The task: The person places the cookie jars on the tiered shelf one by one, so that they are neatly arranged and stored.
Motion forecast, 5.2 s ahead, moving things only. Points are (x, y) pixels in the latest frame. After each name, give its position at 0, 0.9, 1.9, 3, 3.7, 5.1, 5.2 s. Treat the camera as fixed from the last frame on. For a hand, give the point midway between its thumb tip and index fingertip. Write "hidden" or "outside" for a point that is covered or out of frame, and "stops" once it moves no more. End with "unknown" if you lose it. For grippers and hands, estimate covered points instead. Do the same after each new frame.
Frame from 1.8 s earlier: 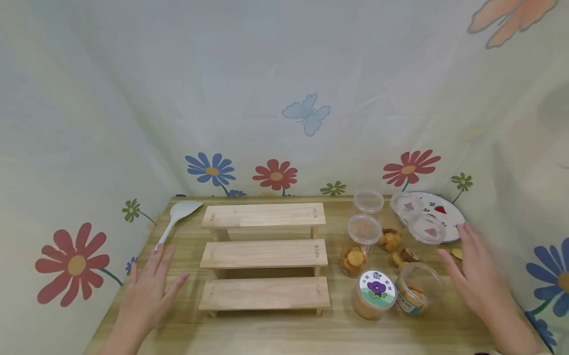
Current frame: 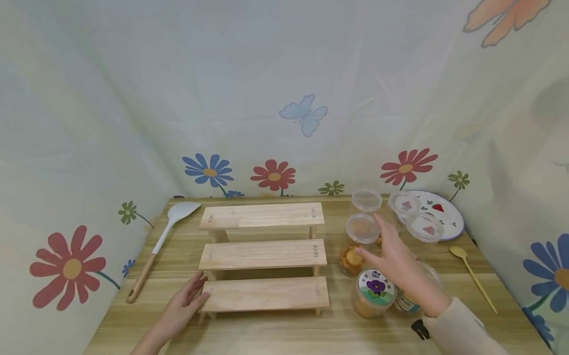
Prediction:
tall clear jar of round cookies: (358, 245) (357, 245) (358, 242) (358, 233) (351, 229) (291, 214) (286, 211)
right hand: (358, 230) (356, 229) (355, 227) (356, 219) (351, 213) (289, 196) (284, 194)

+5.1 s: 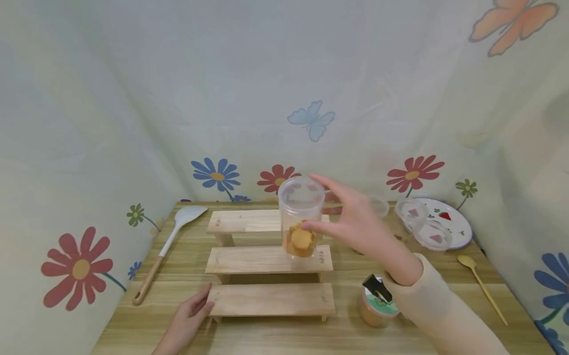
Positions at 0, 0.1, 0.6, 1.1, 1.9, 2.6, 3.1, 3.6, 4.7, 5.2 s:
tall clear jar of round cookies: (300, 218) (296, 215) (272, 206) (262, 191) (244, 191) stops
right hand: (298, 200) (293, 197) (270, 184) (260, 170) (240, 168) (238, 167) (243, 167) (271, 168) (347, 187) (380, 195)

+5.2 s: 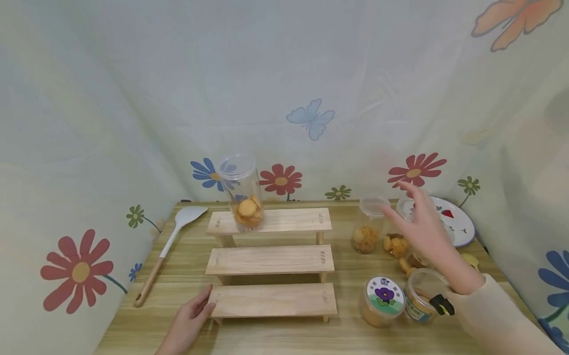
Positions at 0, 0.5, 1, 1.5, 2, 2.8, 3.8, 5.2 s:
tall clear jar of brown and golden cookies: (415, 258) (415, 258) (415, 258) (424, 252) (423, 251) (427, 245) (384, 231) (343, 208)
right hand: (381, 194) (415, 211) (424, 230) (427, 233) (426, 234) (429, 225) (383, 212) (343, 184)

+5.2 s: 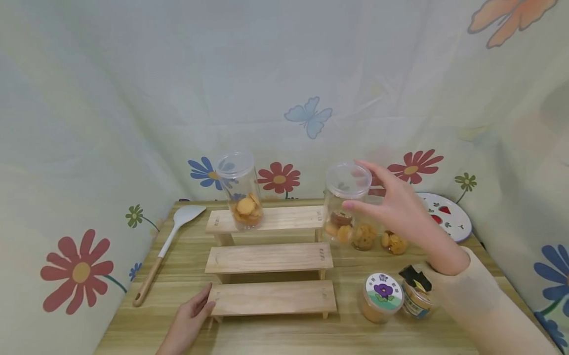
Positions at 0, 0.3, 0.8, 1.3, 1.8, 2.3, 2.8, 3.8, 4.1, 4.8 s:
tall clear jar of brown and golden cookies: (343, 204) (334, 200) (318, 191) (307, 186) (302, 187) stops
right hand: (342, 182) (332, 177) (314, 169) (304, 161) (297, 162) (294, 161) (295, 161) (341, 165) (353, 177) (359, 190)

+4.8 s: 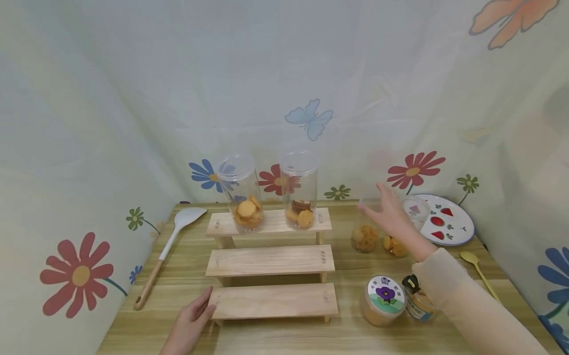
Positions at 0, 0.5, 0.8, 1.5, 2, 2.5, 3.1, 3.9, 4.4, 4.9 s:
tall clear jar of golden cookies: (367, 224) (367, 224) (367, 223) (365, 218) (365, 213) (367, 209) (367, 215) (334, 234) (311, 240) (290, 243)
right hand: (360, 192) (363, 199) (364, 200) (361, 195) (361, 189) (363, 186) (362, 192) (329, 208) (305, 215) (280, 217)

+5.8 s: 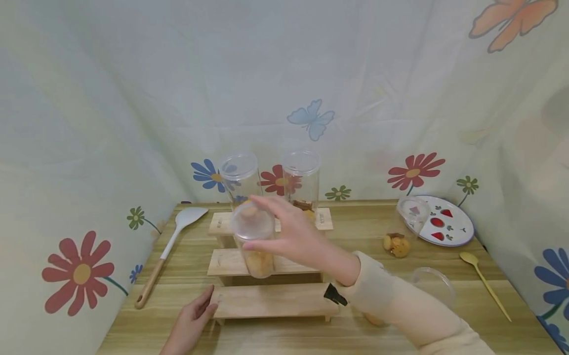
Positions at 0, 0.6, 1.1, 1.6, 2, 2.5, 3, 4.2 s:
tall clear jar of golden cookies: (256, 239) (247, 238) stops
right hand: (242, 220) (232, 218) (230, 216) (228, 218) (229, 217) (260, 225) (318, 215) (407, 198)

